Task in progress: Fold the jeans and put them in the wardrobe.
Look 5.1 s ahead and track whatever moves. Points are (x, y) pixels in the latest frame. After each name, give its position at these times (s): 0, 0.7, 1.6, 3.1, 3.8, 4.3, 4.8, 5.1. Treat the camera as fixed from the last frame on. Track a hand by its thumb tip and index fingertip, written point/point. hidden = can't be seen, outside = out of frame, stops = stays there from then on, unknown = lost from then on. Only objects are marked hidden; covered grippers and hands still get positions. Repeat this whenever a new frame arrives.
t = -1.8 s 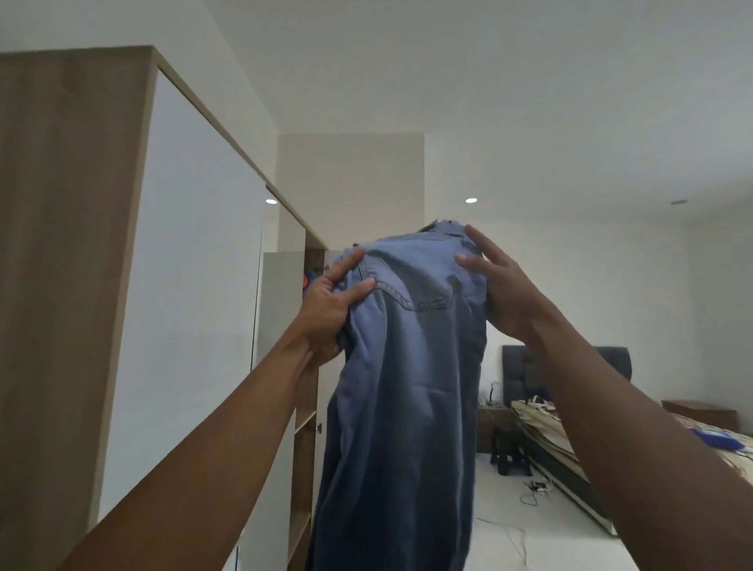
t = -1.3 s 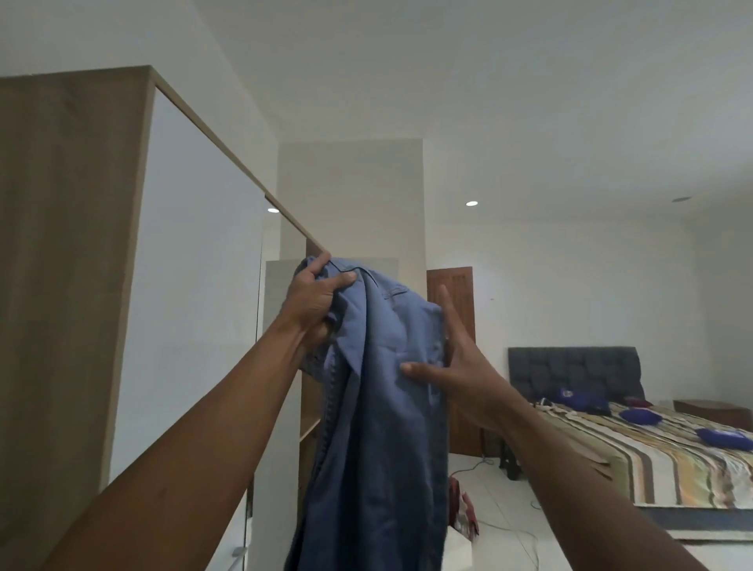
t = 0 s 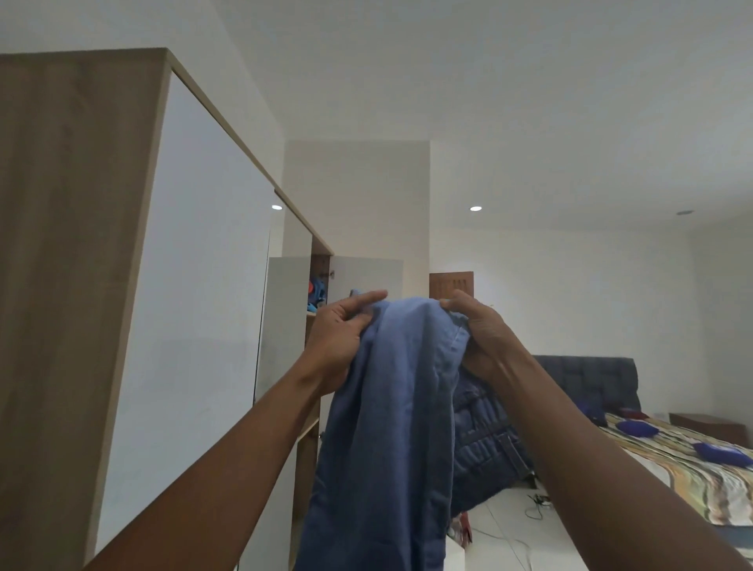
blue jeans: (394, 430) (393, 424) (406, 440) (390, 381) (385, 389) (401, 395) (395, 430) (407, 416)
left hand: (370, 309)/(384, 289) (364, 323)/(343, 280) (375, 314)/(366, 275) (388, 233)/(366, 175) (389, 251)/(372, 188) (403, 261)/(365, 183) (421, 331)/(403, 299) (396, 361)/(366, 310)
right hand: (432, 298)/(437, 304) (430, 318)/(452, 267) (444, 314)/(459, 265) (433, 388)/(429, 368) (437, 393)/(422, 374) (439, 385)/(439, 332) (428, 338)/(428, 293) (429, 322)/(431, 283)

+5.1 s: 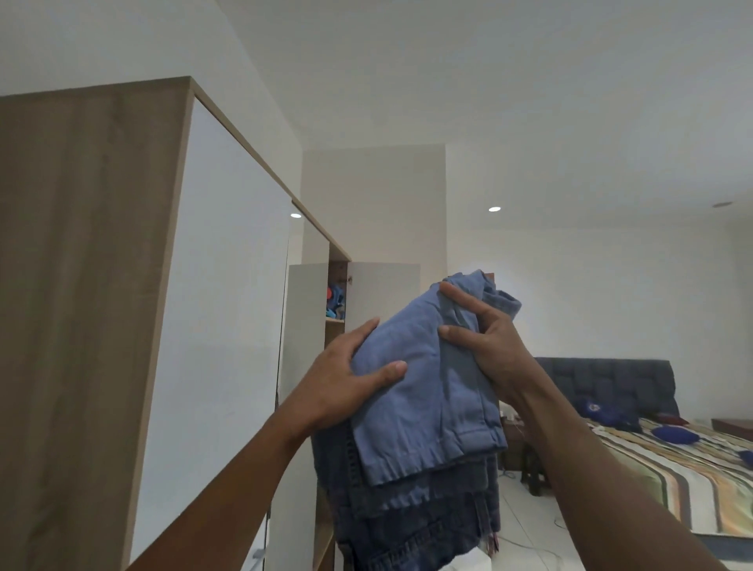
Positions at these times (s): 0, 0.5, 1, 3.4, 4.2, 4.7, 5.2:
blue jeans: (418, 418) (419, 422) (403, 385) (431, 558) (385, 461) (381, 437) (394, 411)
left hand: (406, 365)/(378, 316) (397, 378)/(346, 320) (374, 327)/(347, 284) (407, 519)/(383, 478) (368, 463)/(343, 443) (370, 434)/(355, 412) (387, 409)/(370, 403)
right hand: (438, 326)/(440, 287) (450, 319)/(458, 282) (437, 340)/(451, 292) (462, 552)/(455, 543) (408, 456)/(425, 442) (398, 434)/(406, 422) (407, 410)/(410, 400)

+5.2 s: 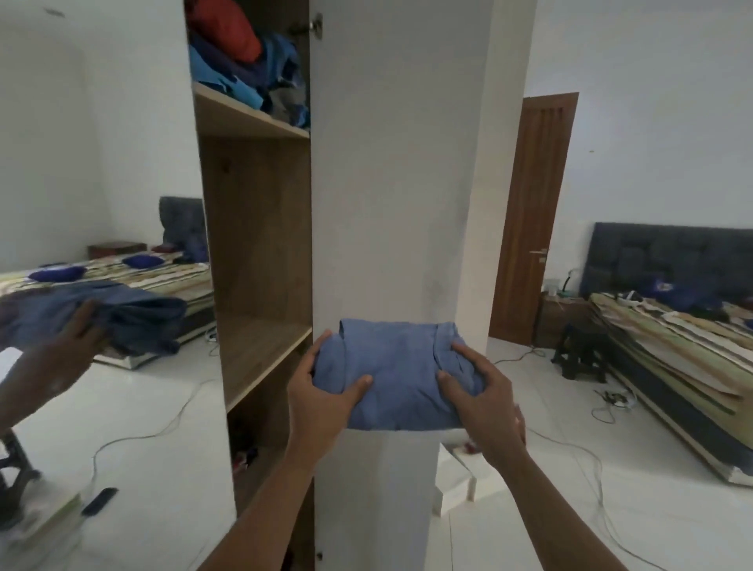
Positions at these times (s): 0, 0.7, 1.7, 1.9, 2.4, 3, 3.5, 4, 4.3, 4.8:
blue jeans: (398, 374) (298, 285) (160, 324) (160, 326) (155, 330) (150, 331) (162, 318) (197, 311) (197, 311) hidden
left hand: (378, 374)/(334, 344) (286, 287)/(249, 269) (143, 339)/(125, 348) (138, 334)/(98, 334) (157, 325)/(129, 324) (150, 331)/(118, 330) (159, 319)/(142, 330) (231, 319)/(214, 323) (277, 381)/(251, 386) outside
right hand: (438, 374)/(448, 345) (325, 280)/(329, 264) (186, 311)/(182, 320) (181, 308)/(183, 308) (160, 318)/(156, 312) (160, 311)/(151, 316) (173, 302)/(164, 297) (234, 305)/(221, 305) (284, 363)/(266, 361) outside

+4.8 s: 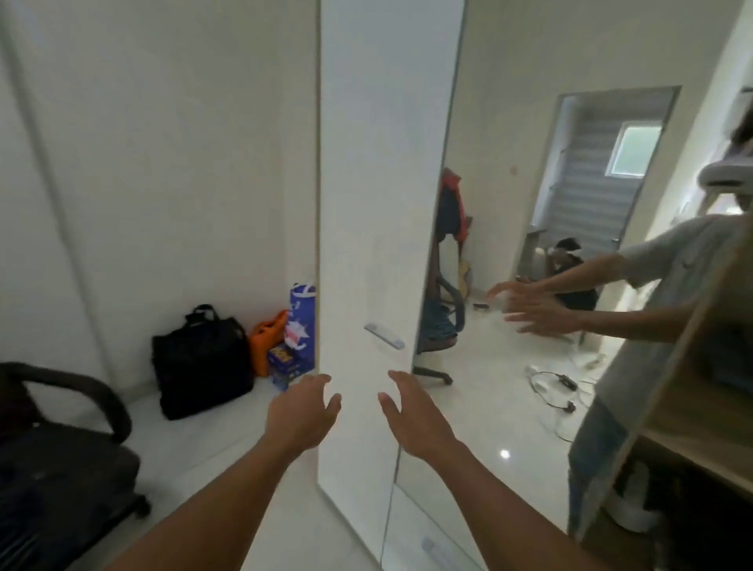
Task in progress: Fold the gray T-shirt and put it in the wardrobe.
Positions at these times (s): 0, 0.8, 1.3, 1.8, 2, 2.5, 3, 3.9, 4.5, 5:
gray Indonesia T-shirt: (53, 500) (53, 500) (53, 500) (53, 500) (53, 500) (31, 513) (35, 514) (31, 512) (30, 511) (5, 474)
left hand: (340, 390)/(331, 375) (30, 463)/outside outside outside outside outside outside outside outside outside
right hand: (382, 390)/(391, 369) (97, 414)/(97, 395) outside outside outside outside outside outside outside outside

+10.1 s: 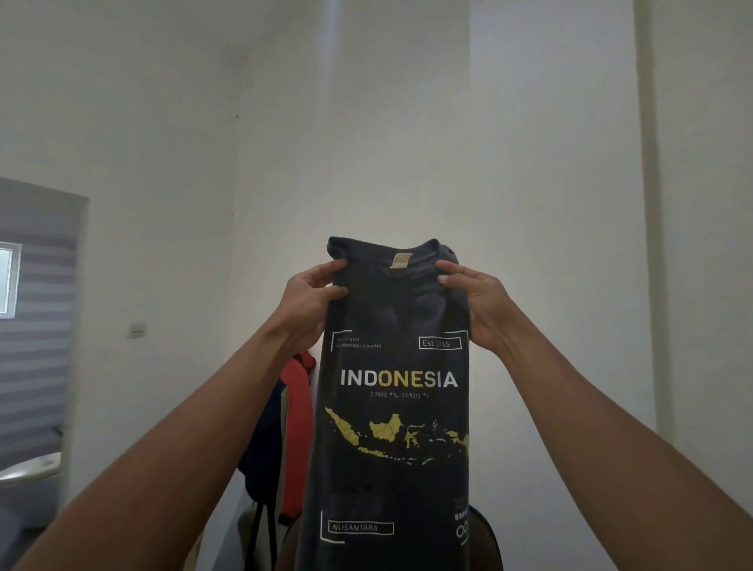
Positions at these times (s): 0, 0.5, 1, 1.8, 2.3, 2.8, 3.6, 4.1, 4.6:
gray Indonesia T-shirt: (392, 414) (402, 479) outside outside outside outside outside outside outside
left hand: (346, 291)/(350, 265) (369, 339)/(365, 318) (393, 476)/(387, 443) outside outside outside outside outside outside
right hand: (437, 281)/(431, 268) (462, 304)/(437, 313) (466, 430)/(439, 444) outside outside outside outside outside outside

